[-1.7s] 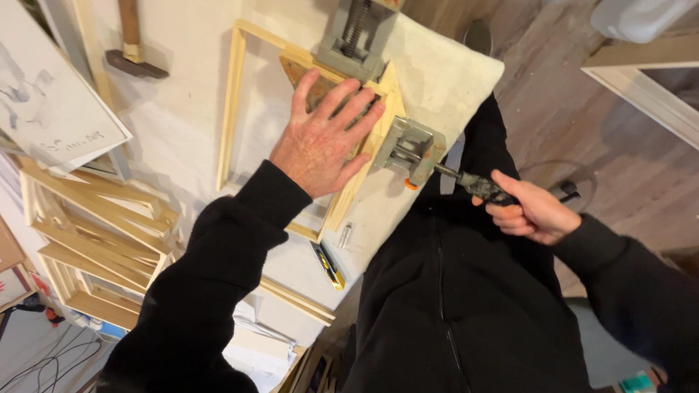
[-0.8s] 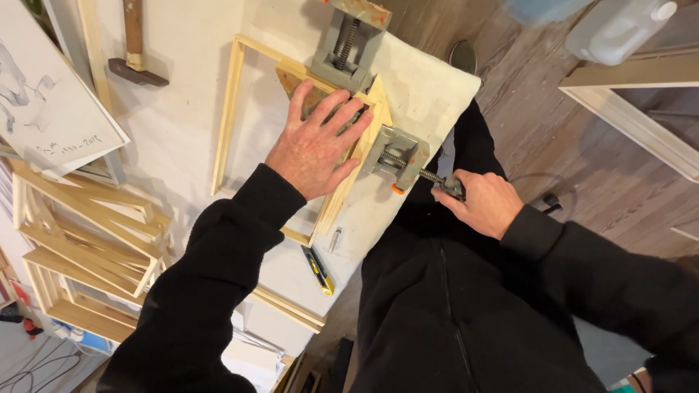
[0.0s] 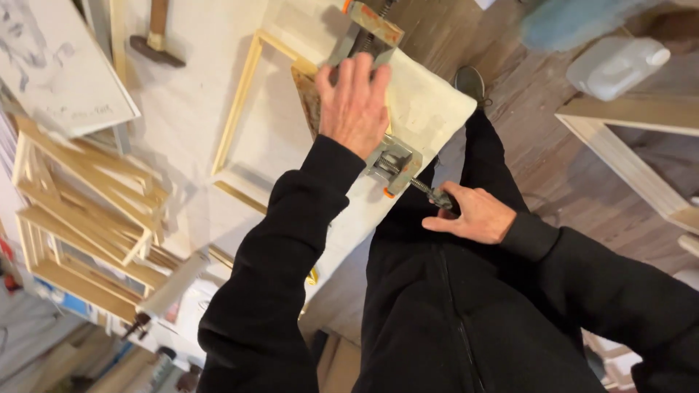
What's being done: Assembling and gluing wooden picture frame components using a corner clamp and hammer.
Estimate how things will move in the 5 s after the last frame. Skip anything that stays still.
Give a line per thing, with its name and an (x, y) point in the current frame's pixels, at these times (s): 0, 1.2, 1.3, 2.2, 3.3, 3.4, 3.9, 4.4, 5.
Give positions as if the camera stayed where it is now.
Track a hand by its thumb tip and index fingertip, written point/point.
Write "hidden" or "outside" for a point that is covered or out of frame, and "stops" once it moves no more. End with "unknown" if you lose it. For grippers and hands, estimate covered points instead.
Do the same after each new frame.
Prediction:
small silver strip of nails: (326, 238) (326, 238) (326, 238) (367, 223) hidden hidden (355, 310) (345, 324) (341, 249)
grey clamp screw with black handle: (406, 175) (478, 91) (486, 82) stops
left hand: (377, 99)/(380, 68) (545, 241)/(499, 200) (537, 269)/(511, 217) (377, 225)/(364, 222) (390, 262)/(394, 255) (392, 267)/(396, 261) (401, 268)/(403, 262) (399, 273)/(402, 268) (377, 213)/(367, 205)
right hand: (429, 227)/(442, 207) (628, 268)/(401, 275) (523, 323)/(391, 269) (441, 246)/(467, 262) (393, 265)/(379, 261) (395, 266)/(381, 264) (412, 261)/(397, 257) (421, 256)/(408, 254) (420, 202)/(419, 203)

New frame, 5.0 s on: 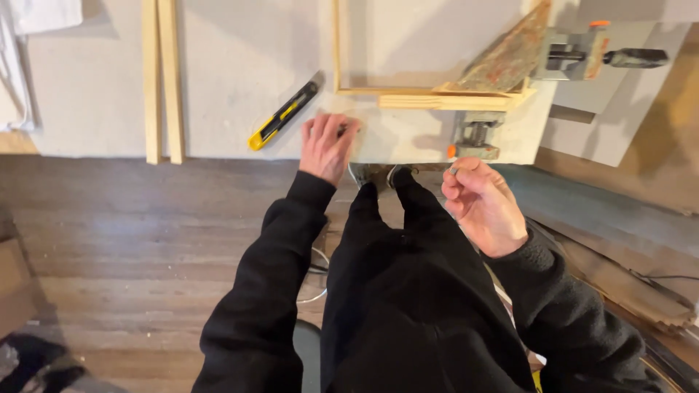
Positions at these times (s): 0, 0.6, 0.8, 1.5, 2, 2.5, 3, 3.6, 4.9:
small silver strip of nails: (343, 130) (303, 129) stops
tiny single nail: (453, 170) (559, 157) (568, 152) hidden hidden hidden hidden hidden hidden
wooden-handled hammer: hidden hidden hidden hidden (573, 133) (553, 144) (547, 142) (595, 139) (529, 123)
left hand: (347, 139)/(354, 122) (557, 164)/(557, 156) (564, 159)/(564, 154) (504, 133)/(508, 130) (498, 116)/(498, 117) (497, 115)/(497, 116) (495, 116)/(495, 116) (485, 116)/(476, 95) (460, 103)/(458, 55)
right hand: (464, 172)/(462, 172) (563, 158)/(563, 149) (578, 149)/(577, 139) outside/(667, 6) (600, 191)/(600, 174) (587, 206)/(593, 178) (579, 203)/(588, 179) (608, 205)/(619, 180) (547, 183)/(556, 180)

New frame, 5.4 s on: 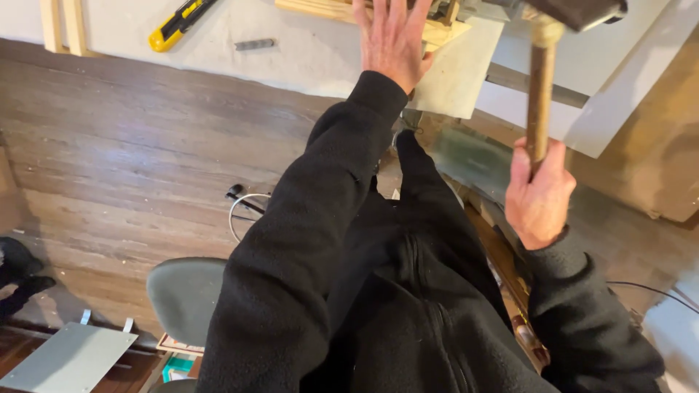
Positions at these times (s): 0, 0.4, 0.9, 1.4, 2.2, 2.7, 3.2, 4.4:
wooden-handled hammer: (541, 79) (514, 85) (507, 82) (626, 23) hidden hidden hidden hidden
grey clamp screw with black handle: hidden hidden hidden hidden (404, 92) (416, 101) (395, 106) hidden
grey clamp screw with black handle: (548, 1) (548, 1) (548, 1) (548, 1) outside outside outside outside
left hand: (431, 46)/outside (433, 51)/outside (435, 56)/outside (434, 69)/outside (413, 122)/(391, 132) (421, 143)/(408, 164) (381, 155)/(386, 152) (449, 10)/outside
right hand: (522, 149)/(528, 146) (513, 146)/(521, 141) (503, 146)/(514, 145) (617, 110)/(606, 107) (583, 24)/(581, 62) (588, 23)/(612, 4) (611, 10)/(603, 12) outside

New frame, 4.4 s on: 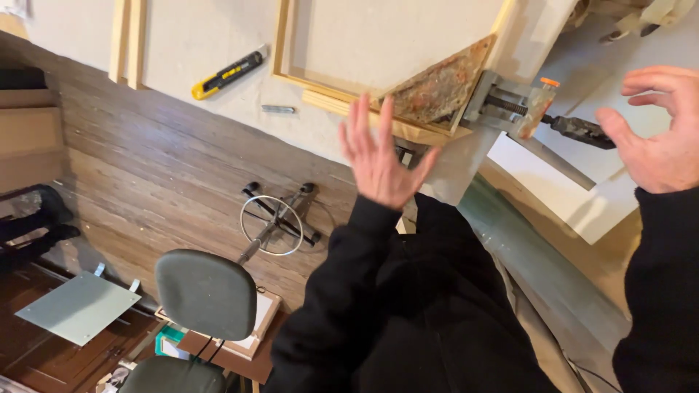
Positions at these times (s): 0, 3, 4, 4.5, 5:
yellow and black utility knife: (228, 75) hidden (407, 224) (452, 197) (456, 187)
left hand: (426, 148)/(380, 103) outside (377, 187)/(388, 156) (397, 140)/(419, 126) (400, 133)/(418, 119)
right hand: (605, 115)/(640, 92) (288, 108)/(288, 87) (407, 190)/(417, 164) (454, 158)/(465, 141) (452, 151)/(459, 134)

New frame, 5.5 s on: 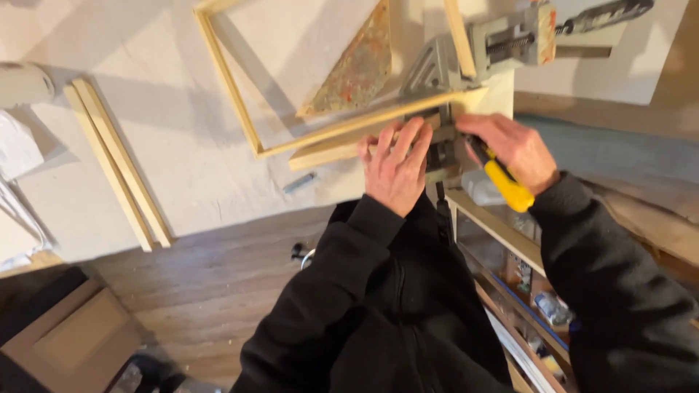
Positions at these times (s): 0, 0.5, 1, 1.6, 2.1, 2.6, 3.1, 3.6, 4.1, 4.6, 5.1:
light wooden picture frame: (229, 82) (229, 82) (229, 82) (229, 82) (229, 82) (229, 82) (222, 99) (232, 99) (224, 91) stops
paint-stained triangular plate: (356, 70) (356, 70) (356, 70) (356, 70) (356, 70) (356, 70) (356, 70) (356, 70) (356, 70) (406, 51) (407, 62)
yellow and black utility knife: (496, 170) (506, 158) (507, 167) (493, 197) (218, 288) (185, 187) stops
left hand: (418, 149)/(427, 125) (422, 151)/(427, 130) (418, 154)/(427, 130) (427, 227)/(416, 201) (250, 301)/(263, 295) (223, 256)/(225, 240) (243, 133)/(227, 109) (253, 138)/(233, 116) (295, 97)/(280, 65) (381, 58)/(382, 16) (387, 63)/(386, 24)
right hand: (474, 137)/(470, 118) (472, 134)/(470, 114) (476, 138)/(475, 123) (461, 204)/(462, 189) (205, 293)/(205, 285) (227, 216)/(203, 194) (428, 1)/(429, 1) (433, 28)/outside outside outside outside

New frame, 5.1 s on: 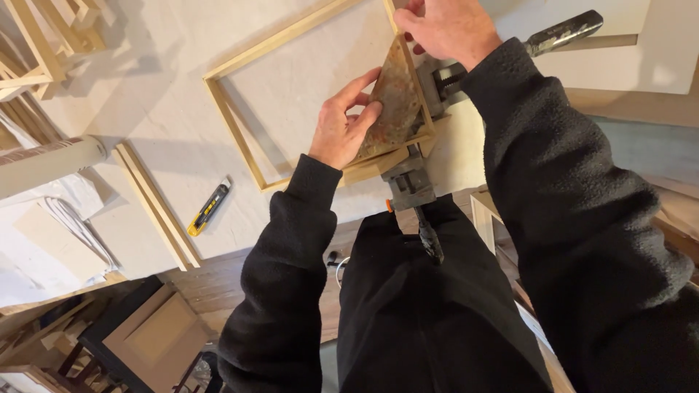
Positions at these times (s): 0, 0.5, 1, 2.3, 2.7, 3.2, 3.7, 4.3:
light wooden picture frame: (235, 131) (238, 127) (236, 127) (223, 125) (225, 120) (220, 117) (221, 110) (225, 118)
paint-stained triangular plate: (393, 107) (377, 141) (376, 141) (372, 98) (392, 98) (387, 95) (392, 95) (396, 99)
short mitred wooden spacer strip: (374, 168) (360, 173) (362, 171) (393, 147) (397, 147) (396, 145) (396, 144) (401, 152)
left hand: (377, 105)/(377, 68) (352, 192)/(339, 155) (334, 188)/(341, 159) (366, 170)/(382, 154) (382, 168)/(391, 157) (380, 167)/(386, 156) (380, 166)/(387, 153) (388, 181)/(389, 160)
right hand: (401, 14)/(409, 23) (403, 159)/(361, 117) (409, 158)/(359, 126) (391, 129)/(384, 111) (413, 251)/(432, 235) (425, 247)/(425, 235) (422, 239)/(398, 242) (429, 233)/(437, 217)

